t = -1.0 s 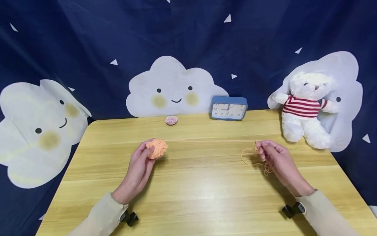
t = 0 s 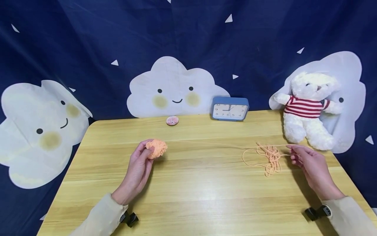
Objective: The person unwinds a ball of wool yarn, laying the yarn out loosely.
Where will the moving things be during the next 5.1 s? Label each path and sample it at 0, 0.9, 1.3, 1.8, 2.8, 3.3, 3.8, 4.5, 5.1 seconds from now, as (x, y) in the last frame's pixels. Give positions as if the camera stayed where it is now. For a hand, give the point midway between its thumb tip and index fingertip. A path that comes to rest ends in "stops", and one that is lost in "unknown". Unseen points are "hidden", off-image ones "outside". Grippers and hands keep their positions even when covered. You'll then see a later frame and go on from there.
peach ball of wool yarn: (156, 149) (159, 149) (162, 150) (165, 150) (165, 150) (162, 149) (159, 147) (157, 150) (155, 152)
left hand: (152, 145) (155, 145) (158, 146) (161, 147) (160, 147) (157, 145) (155, 144) (153, 142) (152, 143)
right hand: (291, 146) (264, 144) (224, 150) (196, 149) (211, 153) (215, 163) (227, 167) (239, 163) (256, 157)

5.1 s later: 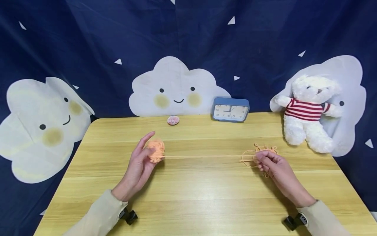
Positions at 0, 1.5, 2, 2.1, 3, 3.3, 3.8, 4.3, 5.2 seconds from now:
left hand: (153, 141) (153, 142) (152, 147) (152, 147) (159, 145) (161, 145) (162, 144) (162, 144) (157, 145)
right hand: (256, 158) (284, 152) (288, 152) (287, 153) (271, 149) (241, 151) (198, 159) (204, 161) (243, 151)

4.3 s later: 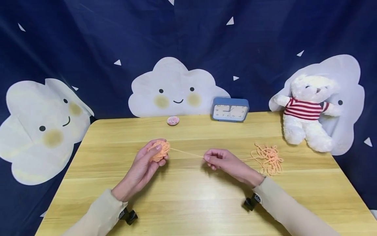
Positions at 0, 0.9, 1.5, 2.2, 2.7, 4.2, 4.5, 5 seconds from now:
peach ball of wool yarn: (160, 150) (157, 151) (152, 150) (150, 148) (151, 149) (162, 154) (164, 153) (161, 152)
left hand: (162, 144) (157, 145) (153, 144) (148, 142) (151, 142) (160, 145) (163, 145) (164, 146)
right hand: (204, 161) (243, 151) (270, 148) (288, 151) (281, 150) (199, 156) (188, 161) (206, 150)

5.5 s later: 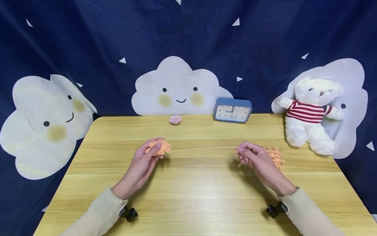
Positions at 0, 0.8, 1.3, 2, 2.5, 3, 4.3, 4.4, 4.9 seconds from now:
peach ball of wool yarn: (160, 147) (156, 147) (159, 147) (150, 150) (155, 149) (159, 148) (165, 148) (163, 148) (157, 146)
right hand: (237, 151) (284, 151) (299, 150) (302, 150) (290, 154) (277, 146) (202, 165) (208, 164) (239, 155)

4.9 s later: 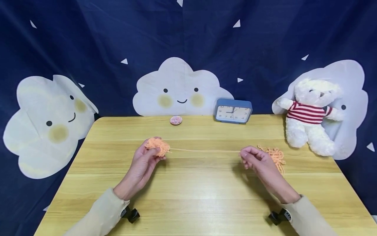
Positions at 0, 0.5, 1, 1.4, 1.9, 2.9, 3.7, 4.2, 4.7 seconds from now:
right hand: (240, 155) (276, 155) (301, 153) (302, 153) (288, 148) (198, 157) (223, 152) (251, 149) (269, 148)

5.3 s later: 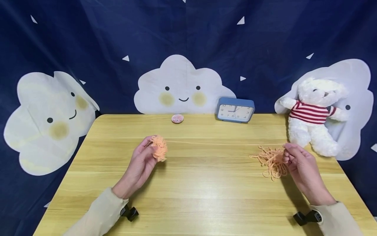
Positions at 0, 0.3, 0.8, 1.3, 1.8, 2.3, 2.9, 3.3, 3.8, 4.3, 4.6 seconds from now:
peach ball of wool yarn: (158, 148) (158, 150) (162, 145) (166, 144) (169, 145) (174, 147) (173, 147) (167, 145) (165, 148) (156, 144) (152, 142)
left hand: (156, 143) (158, 142) (160, 143) (163, 143) (167, 143) (171, 145) (169, 144) (163, 143) (161, 143) (156, 140) (153, 139)
right hand: (286, 147) (295, 149) (305, 149) (291, 154) (272, 149) (226, 153) (217, 162) (240, 163) (269, 157) (281, 161) (293, 158)

